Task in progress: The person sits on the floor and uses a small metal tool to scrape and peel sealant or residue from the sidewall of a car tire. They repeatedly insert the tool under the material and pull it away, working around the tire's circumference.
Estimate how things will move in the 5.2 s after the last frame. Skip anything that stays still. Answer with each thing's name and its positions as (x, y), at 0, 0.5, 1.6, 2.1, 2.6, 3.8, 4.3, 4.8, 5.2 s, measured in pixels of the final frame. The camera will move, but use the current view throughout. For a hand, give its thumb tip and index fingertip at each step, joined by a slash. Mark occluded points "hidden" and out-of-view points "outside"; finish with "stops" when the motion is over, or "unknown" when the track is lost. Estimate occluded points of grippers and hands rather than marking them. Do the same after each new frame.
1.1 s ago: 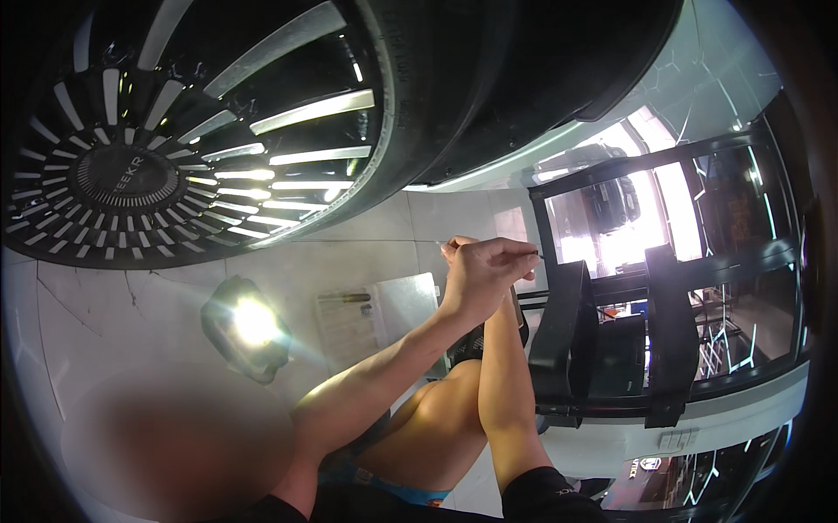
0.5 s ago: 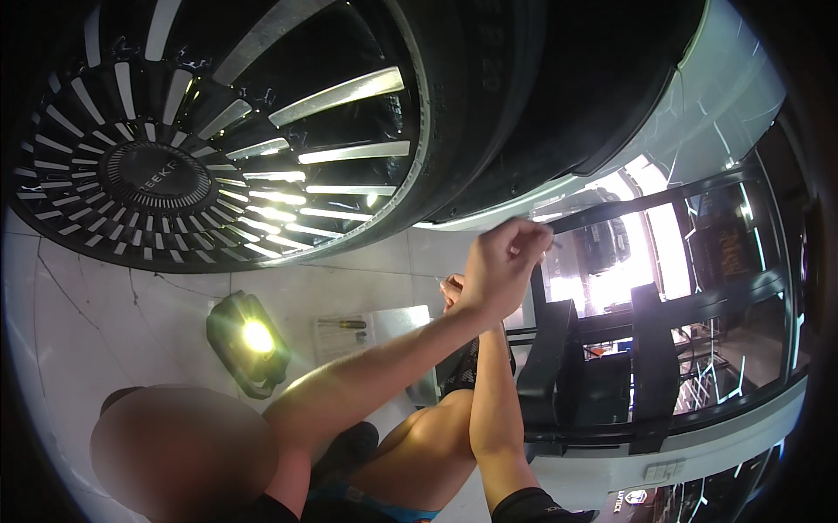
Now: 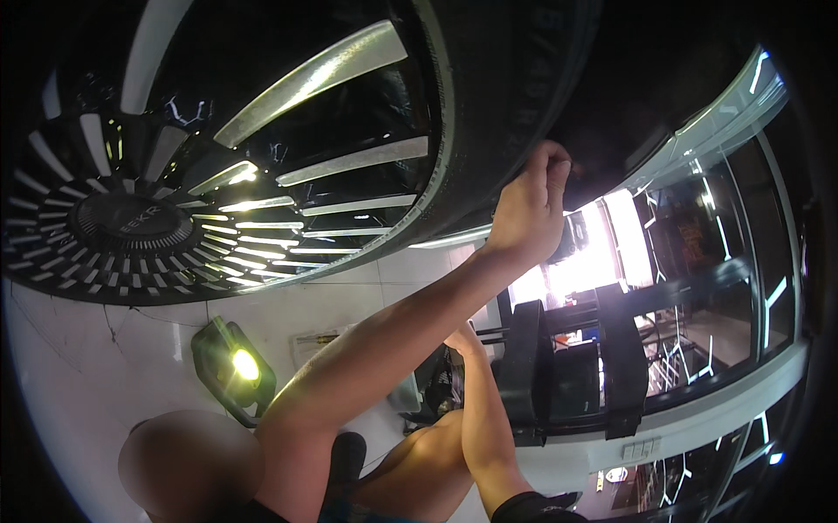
left hand: (562, 164)/(560, 163) (570, 198)/(569, 190) (578, 168)/(575, 164) (582, 173)/(583, 170) (581, 166)/(578, 162) (588, 146)/(587, 154) (582, 149)/(577, 170) (585, 148)/(576, 166) (591, 149)/(587, 160)
right hand: (430, 310)/(428, 315) (401, 325)/(397, 320) (377, 380)/(378, 370) (374, 384)/(376, 385) (376, 376)/(376, 379) (402, 359)/(400, 359) stops

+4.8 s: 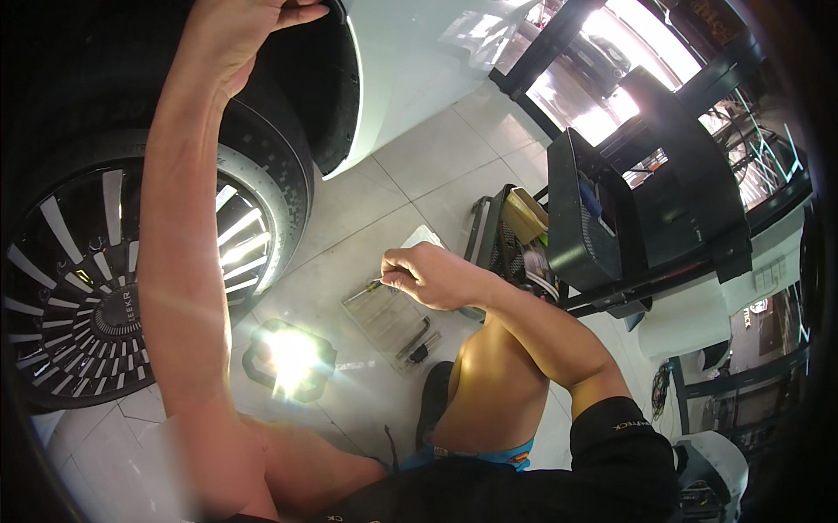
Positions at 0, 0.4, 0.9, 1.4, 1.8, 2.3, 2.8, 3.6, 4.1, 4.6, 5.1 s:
right hand: (388, 280)/(393, 279) (385, 279)/(391, 277) (385, 278)/(390, 276) (385, 278)/(390, 277) (385, 277)/(390, 275) (383, 278)/(390, 276) (380, 277)/(388, 276) (380, 277)/(387, 275) (377, 273)/(386, 272) (378, 271)/(386, 271) (381, 262)/(389, 264)

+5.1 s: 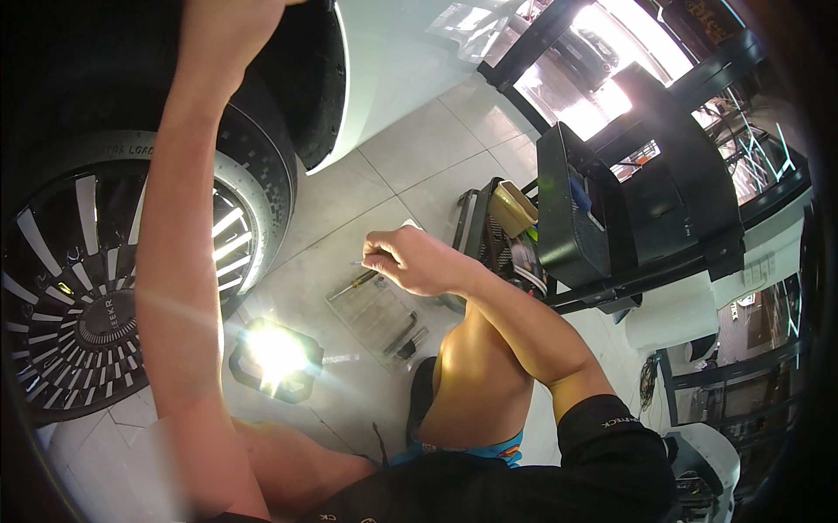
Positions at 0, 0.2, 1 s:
left hand: outside outside (311, 18)/(345, 16)
right hand: (367, 260)/(376, 261) (364, 258)/(372, 259) (371, 35)/(358, 40)

